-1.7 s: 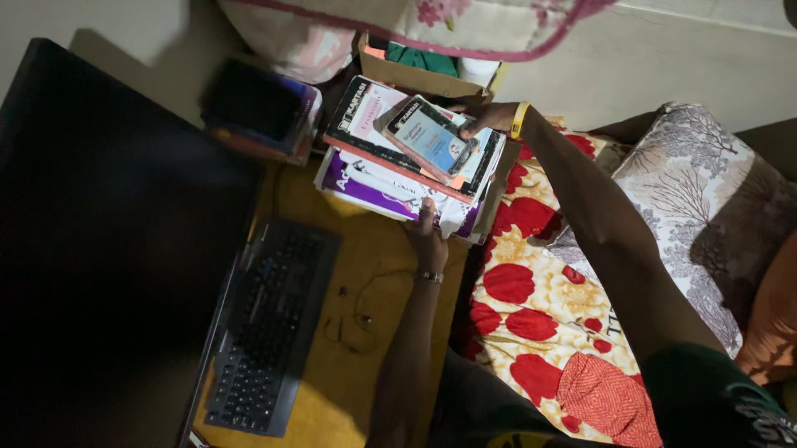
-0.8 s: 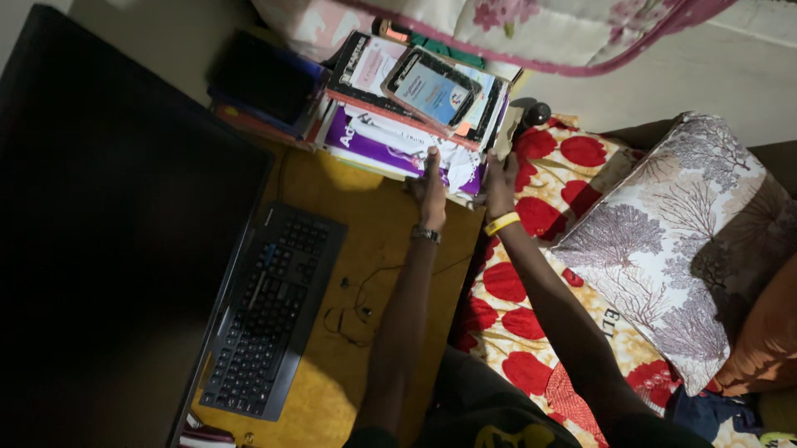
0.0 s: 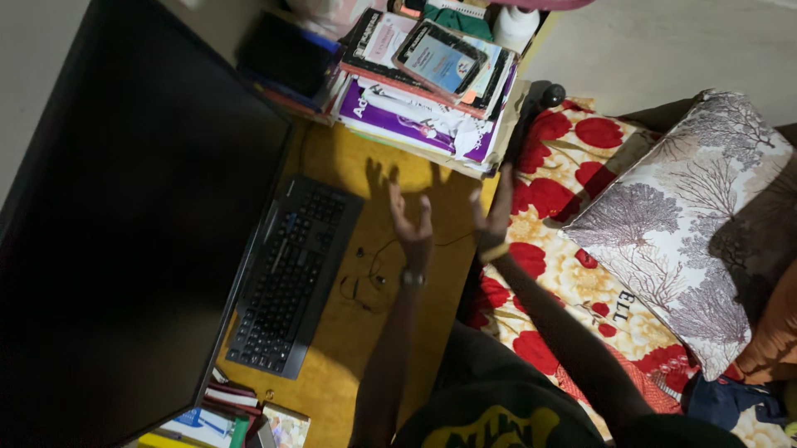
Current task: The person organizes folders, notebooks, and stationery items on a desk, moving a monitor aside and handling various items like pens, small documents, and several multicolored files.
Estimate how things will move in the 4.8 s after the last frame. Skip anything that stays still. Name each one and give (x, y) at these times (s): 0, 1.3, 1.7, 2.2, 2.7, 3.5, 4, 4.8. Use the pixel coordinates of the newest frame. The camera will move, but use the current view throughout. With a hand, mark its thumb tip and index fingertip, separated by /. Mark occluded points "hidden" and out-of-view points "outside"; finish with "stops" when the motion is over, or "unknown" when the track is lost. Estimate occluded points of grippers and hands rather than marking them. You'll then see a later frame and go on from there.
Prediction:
long gray ruler in dark sleeve: hidden outside outside outside (334, 435) (290, 418) (349, 402) (325, 395)
left hand: (425, 202)/(389, 185) outside outside outside outside (313, 447)/(297, 434) (372, 426)/(358, 410) (346, 400)/(330, 392)
right hand: (478, 192)/(507, 169) outside (320, 444)/outside (348, 417)/(337, 423) (348, 430)/(342, 425) (353, 304)/(343, 308) (363, 271)/(343, 284) (362, 250)/(342, 258)

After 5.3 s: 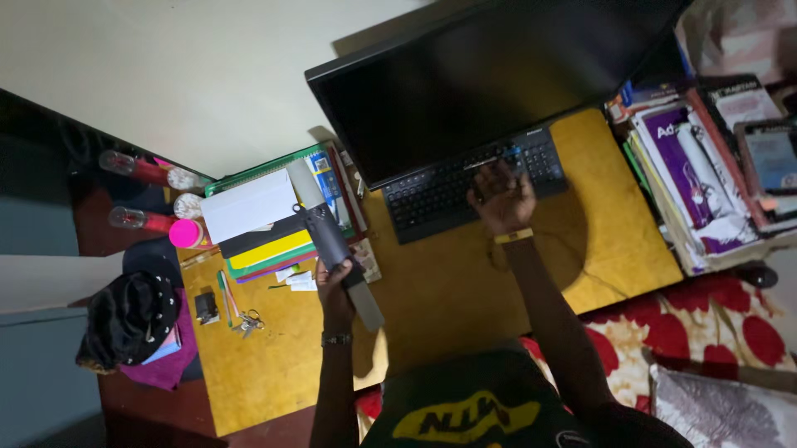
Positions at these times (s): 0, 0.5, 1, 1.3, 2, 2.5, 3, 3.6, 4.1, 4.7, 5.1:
long gray ruler in dark sleeve: (333, 243) (380, 210) (380, 207) (382, 211) (376, 207) (367, 211) (362, 211) (351, 201) (369, 63) outside outside
black computer monitor: (486, 81) (512, 56) (511, 56) (500, 63) (527, 53) (527, 57) (529, 67) (518, 92) (532, 81) (493, 91) (493, 91)
left hand: (350, 266)/(339, 249) (396, 225)/(381, 210) (397, 226)/(382, 210) (402, 231)/(383, 213) (396, 225)/(377, 211) (388, 229)/(371, 216) (382, 228)/(365, 217) (371, 222)/(352, 208) (376, 153)/(368, 127) (367, 48)/(359, 36) outside
right hand: (522, 172)/(498, 165) (551, 106)/(532, 128) (543, 99)/(517, 96) (516, 104)/(500, 101) (533, 116)/(519, 115) (539, 121)/(523, 116) (540, 126)/(523, 126) (540, 146)/(528, 156) (552, 137)/(538, 140) outside outside

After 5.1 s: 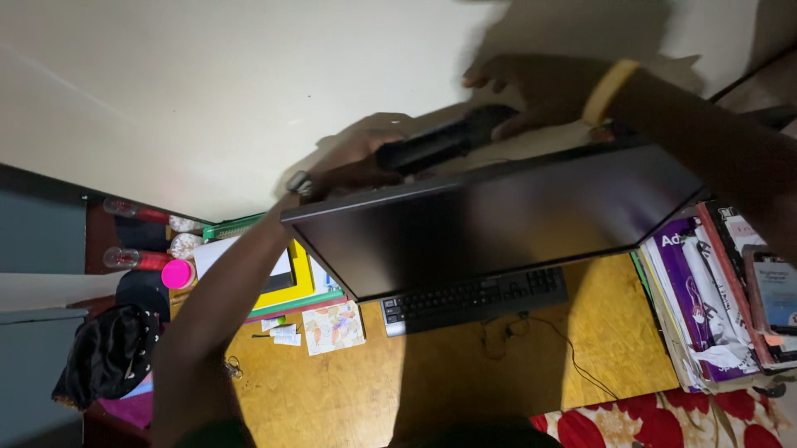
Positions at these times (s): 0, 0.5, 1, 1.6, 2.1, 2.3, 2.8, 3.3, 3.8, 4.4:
long gray ruler in dark sleeve: (430, 146) (472, 131) (464, 132) (478, 131) (474, 139) (480, 140) (483, 139) (496, 86) hidden hidden
black computer monitor: (492, 224) (492, 224) (492, 224) (474, 285) (456, 277) (468, 270) (468, 247) (463, 215) stops
left hand: (410, 171)/(410, 144) (439, 167)/(442, 149) (450, 149)/(453, 132) (449, 152)/(461, 124) (444, 160)/(454, 135) (450, 166)/(456, 139) (464, 160)/(467, 140) (445, 87)/(456, 84) (247, 101)/(287, 45) outside
right hand: (492, 130)/(478, 81) (476, 77)/(460, 24) (499, 90)/(486, 54) (544, 136)/(542, 139) (557, 157)/(556, 154) (559, 164)/(556, 158) (561, 165)/(554, 160) (555, 113)/(541, 66) (472, 131)/(459, 51) (13, 352)/outside

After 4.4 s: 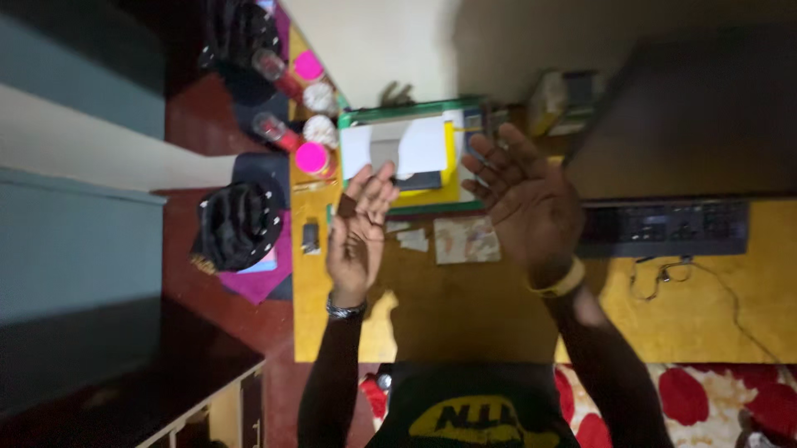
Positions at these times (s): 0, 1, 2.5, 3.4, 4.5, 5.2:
black computer monitor: (691, 124) (691, 124) (691, 124) (624, 153) (649, 161) (649, 161)
black keyboard: (654, 230) (654, 230) (654, 230) (654, 230) (654, 230) (614, 244)
left hand: (332, 217)/(366, 168) (348, 159)/(339, 151) (502, 171)/(498, 131) (617, 144)/(638, 117) (489, 236)/(484, 239) (497, 263)/(499, 265)
right hand: (556, 167)/(505, 131) (433, 152)/(452, 136) (692, 208)/(673, 190) (688, 181)/(707, 185) (567, 267)/(570, 254) (753, 310)/(752, 307)

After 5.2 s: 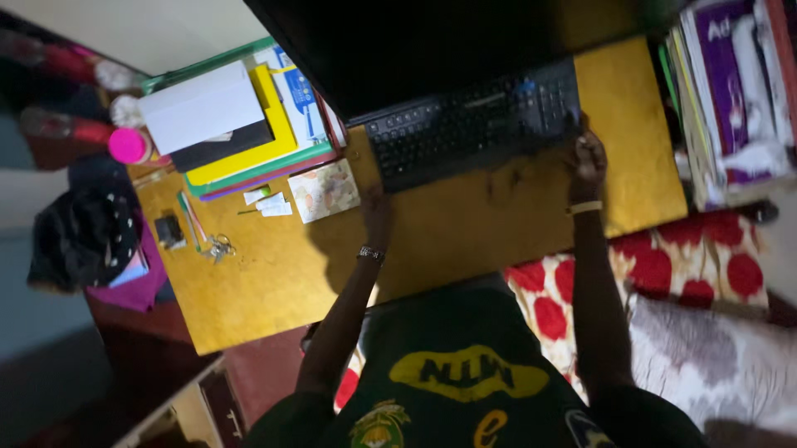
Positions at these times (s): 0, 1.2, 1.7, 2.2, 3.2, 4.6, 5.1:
black keyboard: (473, 127) (504, 102) (46, 255) stops
pen with black cap: hidden hidden hidden hidden (450, 180) (182, 334) (95, 337)
small blue pen cap: hidden hidden hidden hidden (512, 173) (219, 276) (77, 288)
left hand: (375, 184)/(380, 186) (415, 169)/(401, 159) (484, 130)/(484, 117) (479, 97)/(476, 92) (458, 209)/(460, 197) (225, 344)/(220, 329) (131, 356)/(127, 349)
right hand: (584, 134)/(583, 132) (560, 64)/(565, 45) (545, 69)/(543, 50) (542, 74)/(541, 57) (526, 180)/(524, 167) (227, 276)/(221, 271) (81, 300)/(72, 275)

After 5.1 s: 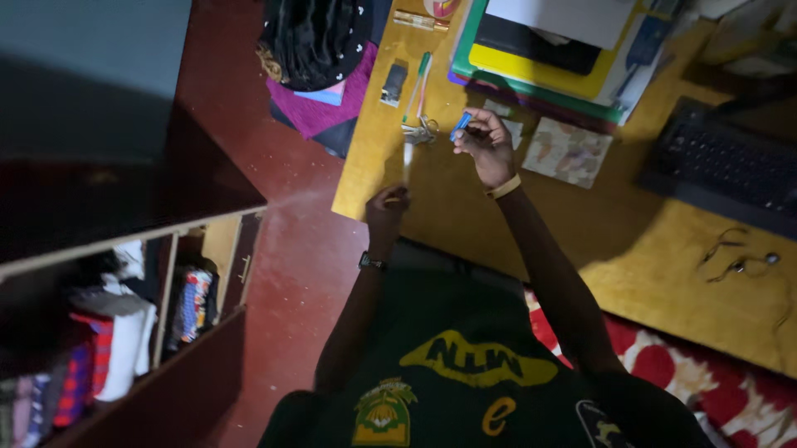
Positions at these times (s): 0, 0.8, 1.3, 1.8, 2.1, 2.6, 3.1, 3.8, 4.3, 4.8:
pen with black cap: (407, 164) (388, 159) (388, 173) stops
small blue pen cap: (462, 126) (427, 146) (431, 142) (431, 143) (434, 142) (442, 149) (442, 145) (445, 141) (436, 144) (432, 147)
red pen: (423, 92) (423, 92) (424, 105) (424, 117) (431, 132) (406, 156) stops
left hand: (406, 197)/(404, 189) (374, 164)/(379, 160) (405, 109)/(414, 95) (402, 116)/(404, 115) (402, 127)/(398, 118) (369, 139)/(374, 135) (364, 130)/(366, 123) (354, 96)/(361, 88) stops
right hand: (459, 138)/(466, 113) (441, 151)/(438, 147) (439, 155)/(443, 147) (440, 155)/(443, 149) (444, 151)/(446, 147) (453, 150)/(454, 142) (441, 145)/(445, 136) (442, 143)/(443, 130) (431, 150)/(436, 136) (426, 151)/(431, 136)

